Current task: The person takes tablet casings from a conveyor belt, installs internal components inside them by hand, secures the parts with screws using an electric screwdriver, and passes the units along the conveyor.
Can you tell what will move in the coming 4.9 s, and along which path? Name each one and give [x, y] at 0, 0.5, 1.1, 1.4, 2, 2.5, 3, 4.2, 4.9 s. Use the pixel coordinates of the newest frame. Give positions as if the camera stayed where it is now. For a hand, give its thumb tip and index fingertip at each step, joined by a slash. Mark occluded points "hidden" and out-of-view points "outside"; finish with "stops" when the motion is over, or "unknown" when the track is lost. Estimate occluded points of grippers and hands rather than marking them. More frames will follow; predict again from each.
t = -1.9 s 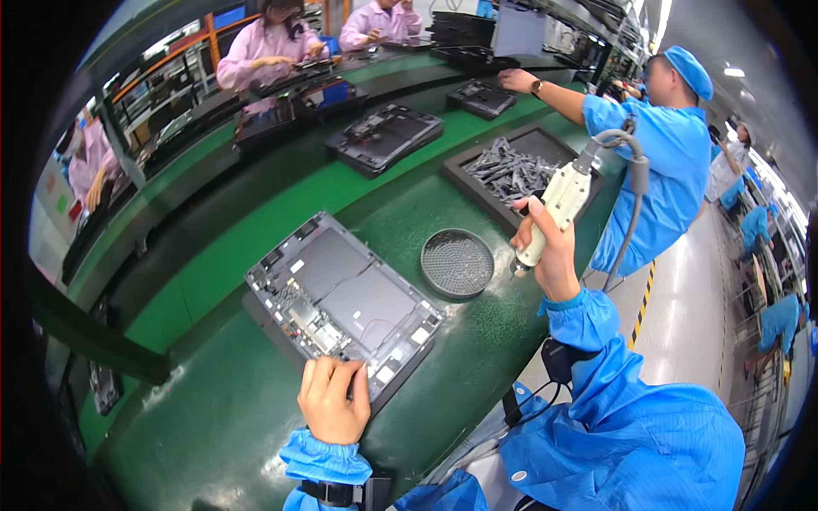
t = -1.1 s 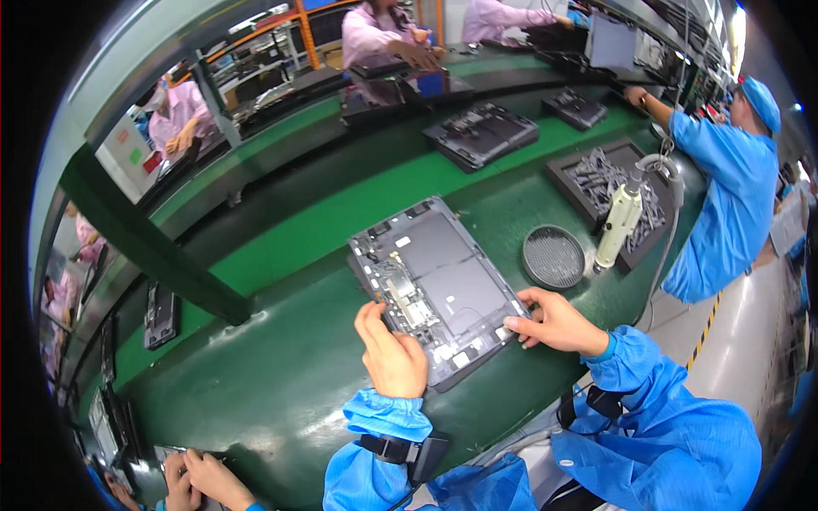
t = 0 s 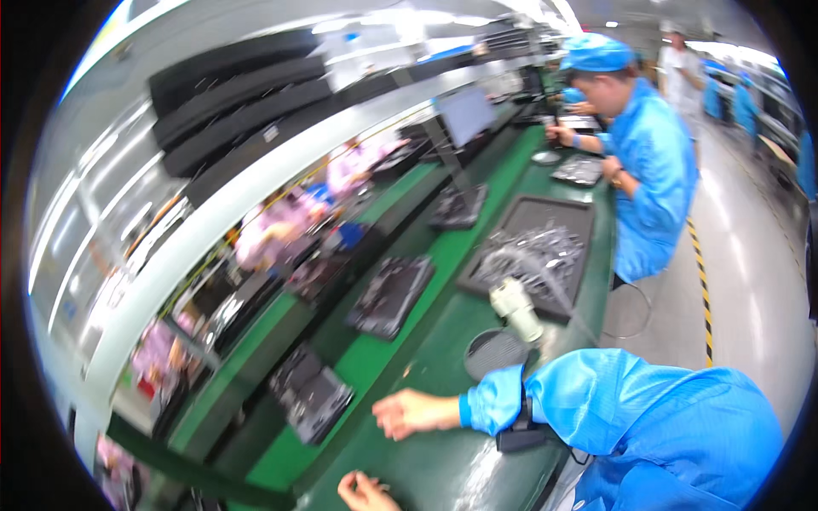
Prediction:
open gray tablet casing: [390, 295] [390, 295] [390, 295] [390, 295] [380, 307] [387, 309] [359, 328] [412, 425] [415, 426]
small black wired component: hidden hidden hidden hidden hidden hidden hidden [428, 438] [444, 425]
left hand: [362, 471]/[355, 469] [347, 449]/[338, 449] [355, 407]/[349, 406] [368, 347]/[358, 369] [346, 353]/[327, 364] [357, 349]/[338, 335] [347, 368]/[334, 379] [519, 447]/[516, 450] [437, 464]/[427, 461]
right hand: [386, 422]/[374, 409] [418, 443]/[414, 441] [424, 437]/[423, 440] [419, 408]/[415, 402] [401, 390]/[398, 397] [396, 434]/[394, 443] [417, 388]/[408, 414] [440, 410]/[429, 387] [443, 429]/[431, 421]

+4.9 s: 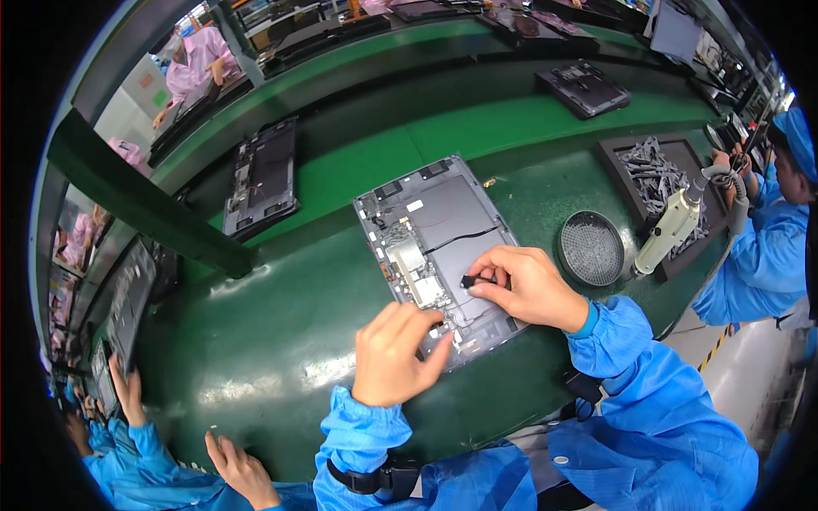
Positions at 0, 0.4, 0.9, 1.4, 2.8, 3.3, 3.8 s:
cream electric screwdriver: [668, 230] [668, 230] [668, 230] [668, 230] [668, 230] [655, 177] [625, 191]
small black wired component: [474, 281] [476, 298] [455, 325] hidden hidden hidden hidden
left hand: [443, 330]/[436, 320] [456, 319]/[455, 316] [455, 341]/[451, 322] [424, 330]/[419, 328] [455, 358]/[458, 341] [463, 356]/[461, 336] [461, 361]/[459, 338]
right hand: [479, 290]/[471, 270] [480, 288]/[475, 273] [477, 300]/[475, 284] [477, 329]/[478, 316] [642, 232]/[687, 208] [617, 163]/[608, 168] [584, 188]/[581, 190]

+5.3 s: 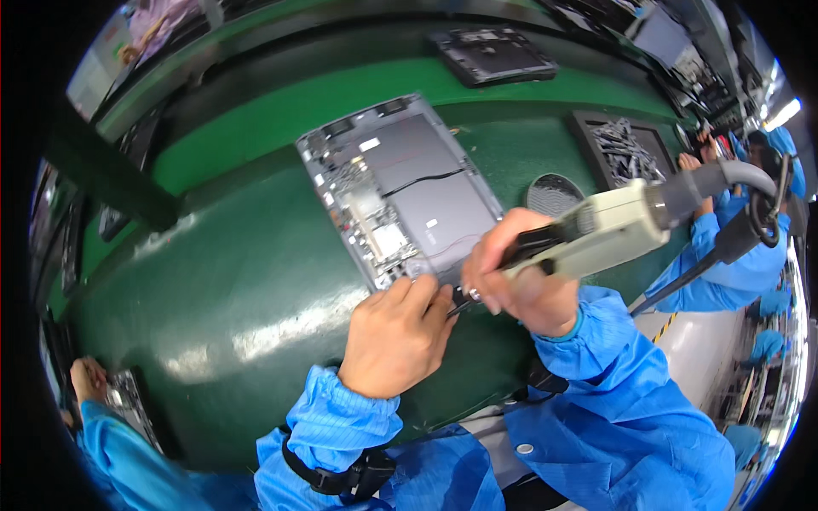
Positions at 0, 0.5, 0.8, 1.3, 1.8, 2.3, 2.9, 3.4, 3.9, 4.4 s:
cream electric screwdriver: [591, 236] [651, 180] [629, 161] [623, 160] [619, 159] [597, 238] [553, 270] [644, 226] [648, 218] [648, 218]
left hand: [444, 323]/[443, 302] [430, 323]/[434, 298] [426, 325]/[429, 300] [429, 329]/[433, 300] [427, 338]/[430, 301] [429, 329]/[438, 296] [435, 325]/[426, 305] [431, 328]/[444, 300] [431, 324]/[439, 300] [430, 321]/[413, 283]
right hand: [494, 279]/[476, 248] [591, 169]/[572, 162] [581, 143]/[577, 162] [576, 140]/[572, 161] [572, 140]/[573, 154] [527, 266]/[489, 231] [452, 306]/[453, 285] [606, 209]/[573, 190] [621, 275]/[632, 258] [517, 251]/[499, 232]

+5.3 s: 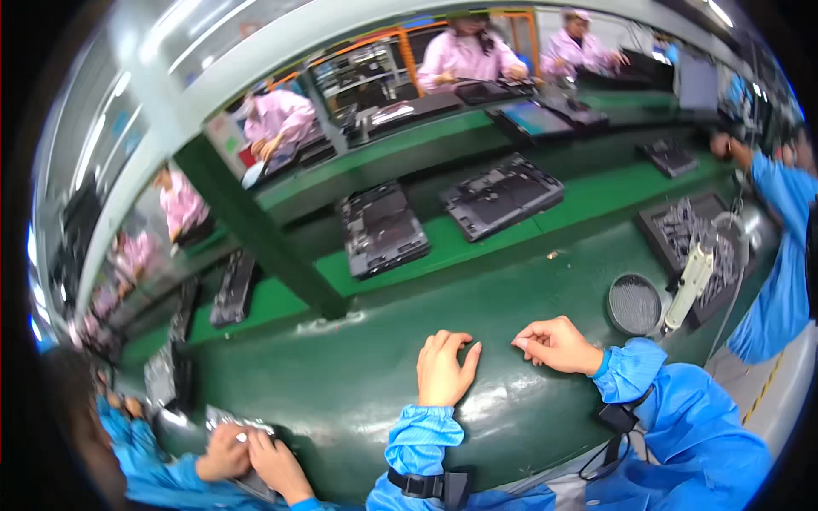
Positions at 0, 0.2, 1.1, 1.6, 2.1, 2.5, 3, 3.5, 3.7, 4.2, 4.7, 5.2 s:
open gray tablet casing: [501, 195] [501, 195] [510, 249] [523, 308] stops
small black wired component: hidden hidden hidden [541, 321] [558, 329] [529, 354] [518, 356] [529, 364] [542, 374] [547, 370] [548, 375] hidden
left hand: [479, 343]/[470, 339] [474, 291]/[464, 301] [503, 291]/[503, 303] [521, 335]/[519, 338] [530, 360]/[526, 356] [528, 363]/[517, 347] [520, 362]/[510, 342] [531, 373]/[526, 358] [525, 368]/[519, 352] [531, 377]/[533, 367] [537, 392]/[538, 372] [533, 392]/[536, 377]
right hand: [519, 338]/[514, 337] [521, 338]/[543, 351] [545, 288]/[560, 262] [554, 311]/[551, 294] [554, 327]/[550, 318] [556, 337]/[555, 335] [564, 373]/[577, 354] [548, 362]/[547, 350] [556, 369]/[556, 362] [562, 372]/[558, 361] [571, 334]/[569, 325] [666, 291]/[686, 289]

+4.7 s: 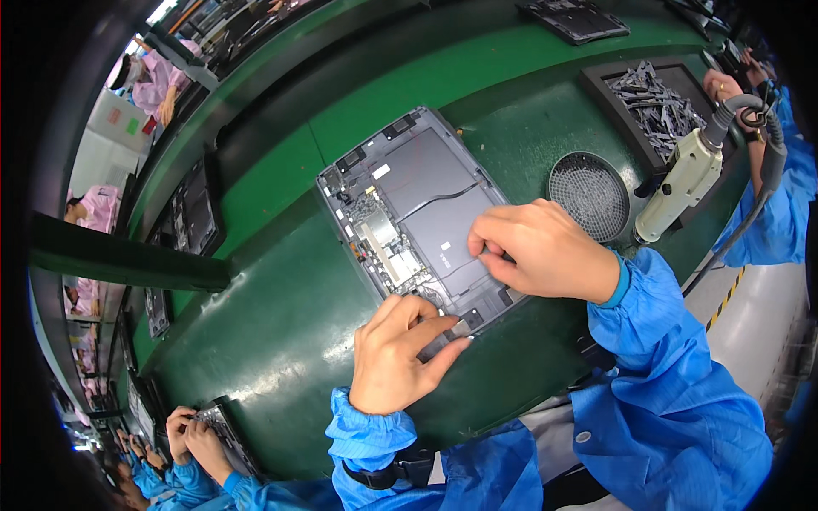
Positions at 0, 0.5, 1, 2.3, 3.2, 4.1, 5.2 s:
cream electric screwdriver: [679, 187] [679, 187] [668, 127] [675, 178] [531, 261] [655, 135] [647, 144]
left hand: [457, 344]/[452, 320] [453, 341]/[450, 327] [449, 329]/[442, 316] [483, 327]/[470, 313] [469, 325]/[460, 309] [443, 340]/[437, 319] [445, 343]/[437, 320]
right hand: [494, 258]/[487, 247] [648, 215]/[690, 226] [640, 116]/[620, 124] [679, 155]/[604, 142] [480, 321]/[468, 272] [616, 126]/[595, 133] [596, 133]/[589, 151]

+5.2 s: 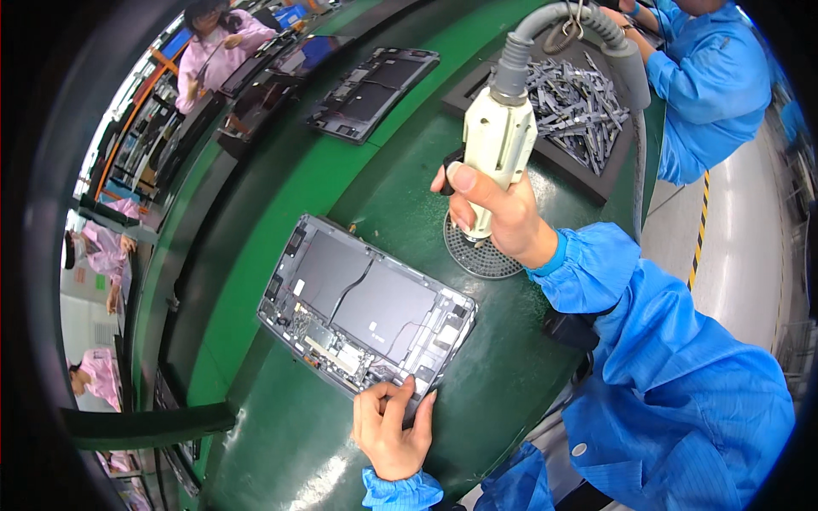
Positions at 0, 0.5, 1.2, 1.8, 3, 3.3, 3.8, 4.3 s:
open gray tablet casing: [367, 313] [367, 313] [367, 313] [367, 313] [367, 313] [357, 312] [267, 302] [220, 277]
cream electric screwdriver: [493, 153] [486, 159] [479, 239] [394, 368] [559, 185] stops
left hand: [424, 400]/[405, 386] [426, 399]/[405, 385] [427, 400]/[397, 393] [430, 396]/[398, 386] [428, 385]/[422, 370] [386, 373]/[346, 385] [274, 379]/[288, 372] [301, 372]/[301, 373]
right hand: [443, 172]/[453, 187] [435, 183]/[437, 170] [496, 219]/[406, 263] [400, 393]/[356, 375] [593, 192]/[593, 174] [484, 307]/[473, 255] [306, 294]/[304, 296] [363, 341]/[348, 326]

